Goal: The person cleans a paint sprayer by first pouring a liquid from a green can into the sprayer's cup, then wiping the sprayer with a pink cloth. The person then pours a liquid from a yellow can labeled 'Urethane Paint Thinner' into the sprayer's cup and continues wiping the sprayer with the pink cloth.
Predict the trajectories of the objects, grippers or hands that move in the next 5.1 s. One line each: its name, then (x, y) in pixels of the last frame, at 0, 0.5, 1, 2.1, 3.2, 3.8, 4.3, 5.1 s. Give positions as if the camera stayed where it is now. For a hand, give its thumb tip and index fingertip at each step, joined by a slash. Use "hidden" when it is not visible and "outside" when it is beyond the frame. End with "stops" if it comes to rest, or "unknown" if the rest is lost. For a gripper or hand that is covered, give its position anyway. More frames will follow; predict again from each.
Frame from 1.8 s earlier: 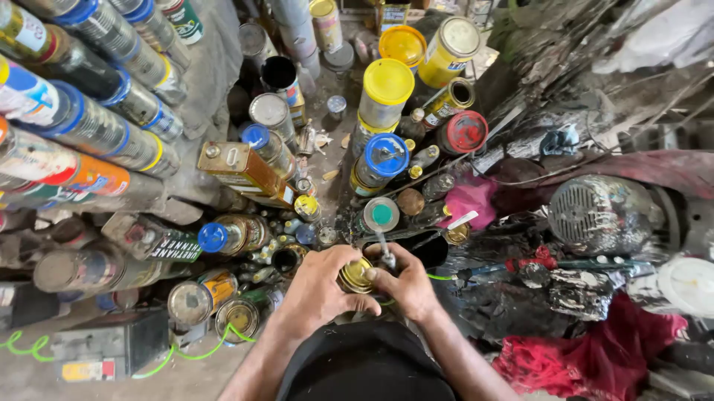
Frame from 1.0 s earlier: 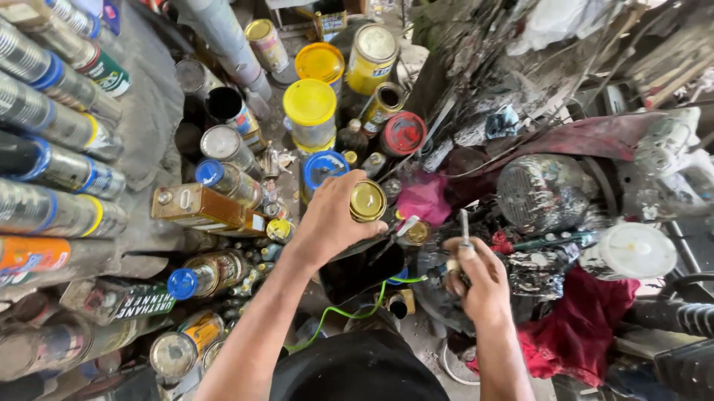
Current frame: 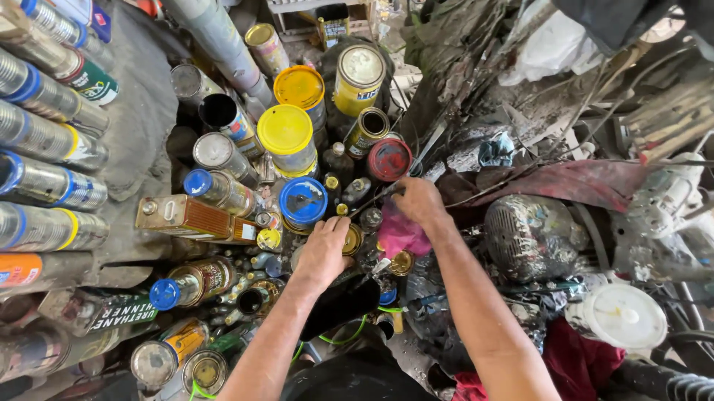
small gold-lidded can: (350, 238) (349, 239) (349, 239) (351, 233) (346, 235) (338, 239) (331, 241) (331, 241)
green can with red and blue label: (302, 263) (302, 263) (302, 263) (302, 263) (302, 263) (302, 260) (301, 264) (254, 257)
green cap: (312, 261) (312, 261) (312, 261) (312, 261) (312, 261) (312, 261) (299, 254) (272, 241)
thin metal rod: (374, 200) (374, 200) (355, 213) (332, 193) hidden hidden hidden hidden
left hand: (350, 265)/(347, 220) (348, 267)/(342, 217) (349, 263)/(340, 221) (353, 251)/(340, 215) (355, 256)/(333, 217) (293, 283)/(278, 244) (312, 303)/(298, 305) (299, 287)/(269, 273)
right hand: (393, 196)/(396, 188) (384, 204)/(387, 191) (375, 200)/(371, 199) (363, 173)/(361, 177) outside (323, 259)/(321, 236) (333, 266)/(309, 245) (271, 263)/(281, 225)

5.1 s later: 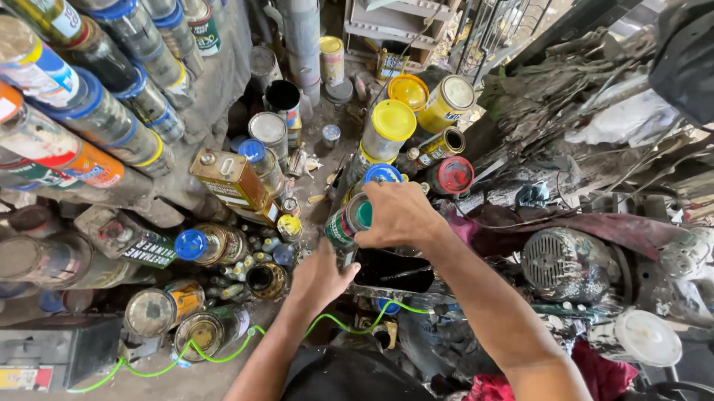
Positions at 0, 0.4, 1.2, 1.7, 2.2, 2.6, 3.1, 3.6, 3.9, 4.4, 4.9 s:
green can with red and blue label: (348, 223) (336, 270) (331, 324) (335, 323) (336, 324) (315, 302) (302, 282) (299, 281) (300, 278) (306, 278) (309, 277)
green cap: (365, 214) (357, 254) (361, 321) (370, 323) (381, 323) (426, 305) (413, 323) hidden hidden hidden hidden
white-handled stirring stick: (442, 263) (442, 263) (442, 263) (442, 263) (442, 263) (442, 263) (442, 263) (444, 269) (426, 285) (428, 290) (411, 287)
left hand: (357, 266)/(327, 248) (342, 298)/(325, 252) (323, 354)/(323, 301) (330, 343)/(334, 297) (328, 343)/(335, 299) (312, 326)/(307, 288) (298, 305)/(302, 261) (292, 304)/(298, 264) (293, 305)/(303, 252) (298, 302)/(313, 248) (302, 303)/(316, 248)
right hand: (361, 233)/(374, 202) (342, 272)/(360, 224) (370, 336)/(356, 311) (380, 338)/(366, 316) (378, 335)/(375, 306) (423, 314)/(424, 290) (407, 332)/(408, 309) (428, 266)/(440, 270) (402, 282)/(404, 279) (410, 289)/(411, 290) (390, 291)/(392, 287)

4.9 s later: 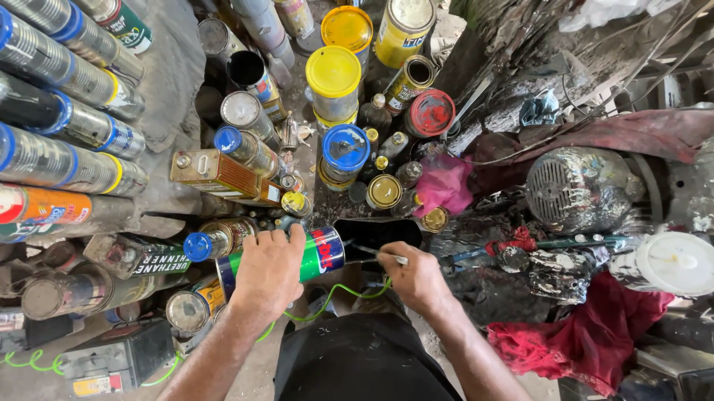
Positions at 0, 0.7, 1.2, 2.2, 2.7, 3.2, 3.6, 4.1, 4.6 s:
green can with red and blue label: (301, 256) (316, 250) (320, 251) (307, 269) (291, 281) stops
white-handled stirring stick: (384, 255) (402, 252) (389, 261) (405, 241) (393, 254) (368, 244) (371, 241) (405, 246) (373, 253)
left hand: (292, 286)/(292, 229) (303, 257)/(308, 221) (322, 253)/(323, 216) (320, 302)/(299, 254) (303, 311)/(275, 264) (304, 309)/(284, 263) stops
right hand: (381, 255)/(384, 250) (396, 251)/(401, 247) (380, 261)/(382, 252) (407, 240)/(411, 236) (398, 247)/(400, 243) (382, 241)/(384, 237) (379, 240)/(381, 237) (405, 243)/(408, 242) (382, 248)/(384, 246)

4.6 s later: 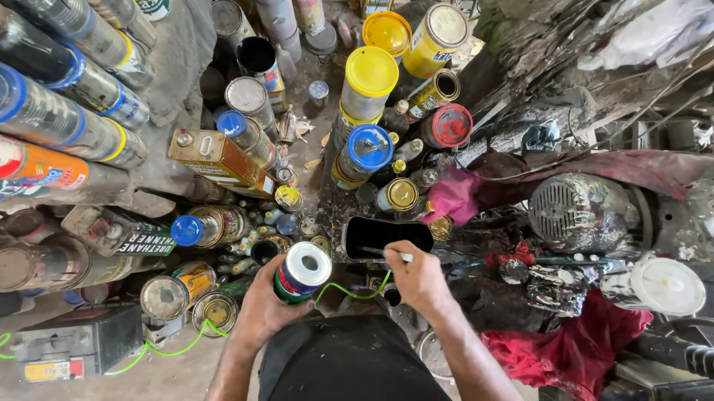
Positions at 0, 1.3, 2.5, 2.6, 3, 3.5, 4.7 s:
white-handled stirring stick: (389, 254) (413, 245) (429, 251) (406, 257) (402, 270) (413, 254) (438, 250)
left hand: (312, 305)/(292, 257) (316, 304)/(301, 260) (313, 302)/(297, 256) (312, 301)/(293, 253) (311, 297)/(301, 259) (314, 294)/(300, 239) (313, 291)/(297, 234)
right hand: (393, 250)/(393, 248) (411, 242)/(411, 240) (421, 247)/(423, 244) (412, 253)/(412, 252) (408, 270)/(409, 265) (406, 263)/(408, 257) (435, 249)/(435, 245)

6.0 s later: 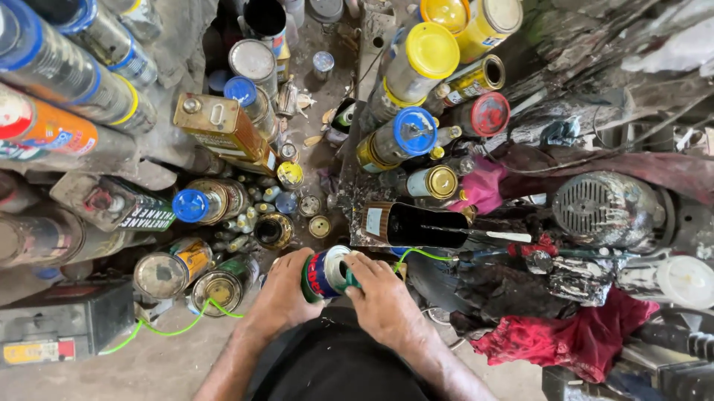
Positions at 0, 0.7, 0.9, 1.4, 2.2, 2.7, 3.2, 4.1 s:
green can with red and blue label: (324, 275) (337, 258) (342, 224) (361, 192) (362, 198) (366, 196) (390, 183) (390, 183)
green cap: (350, 278) (362, 253) (360, 222) (362, 191) (364, 198) (366, 196) (390, 182) (390, 182)
paint-stained clear bottle: (460, 166) (460, 166) (460, 166) (460, 166) (470, 157) (518, 150) (461, 203) (352, 247)
dark bottle cap: hidden hidden hidden hidden hidden hidden (504, 213) (505, 254)
left hand: (324, 299)/(313, 254) (330, 285)/(329, 244) (340, 244)/(332, 205) (367, 211)/(360, 174) (368, 211)/(353, 173) (368, 207)/(353, 174) (416, 252)/(387, 179) (340, 269)/(332, 243)
right hand: (351, 291)/(348, 255) (357, 264)/(356, 234) (353, 235)/(361, 206) (475, 194)/(478, 170) (463, 176)/(472, 157) (511, 168)/(530, 149) (473, 215)/(486, 203) (490, 252)/(489, 246)

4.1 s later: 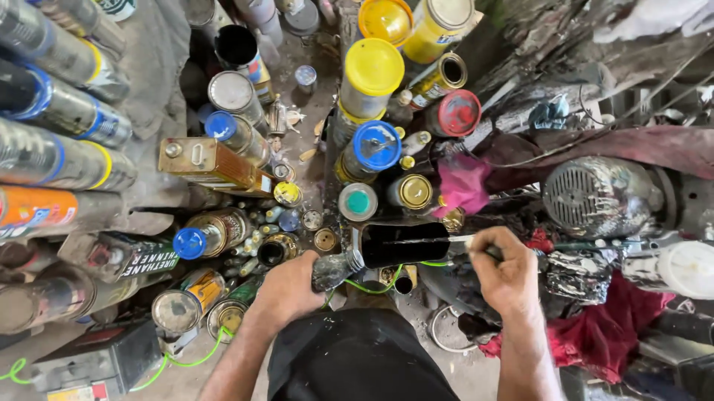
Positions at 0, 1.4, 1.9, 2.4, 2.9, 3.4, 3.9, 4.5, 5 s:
paint-stained clear bottle: (332, 270) (335, 264) (346, 269) (325, 283) (372, 281) (456, 267) (460, 153) (425, 159) (424, 163)
dark bottle cap: (492, 254) (495, 241) hidden hidden hidden hidden (485, 132) hidden hidden
left hand: (328, 291)/(318, 265) (316, 284)/(312, 264) (346, 294)/(330, 251) (337, 306)/(323, 266) (372, 299)/(361, 261) (442, 286)/(443, 250) (372, 230)/(351, 193) (288, 286)/(271, 265) (351, 265)/(331, 239)
right hand: (477, 254)/(474, 248) (473, 230)/(493, 221) (348, 251)/(364, 224) (327, 250)/(326, 241) (387, 277)/(402, 236) (500, 271)/(502, 236) (475, 140)/(491, 119) (428, 150)/(440, 132) (442, 164)/(459, 150)

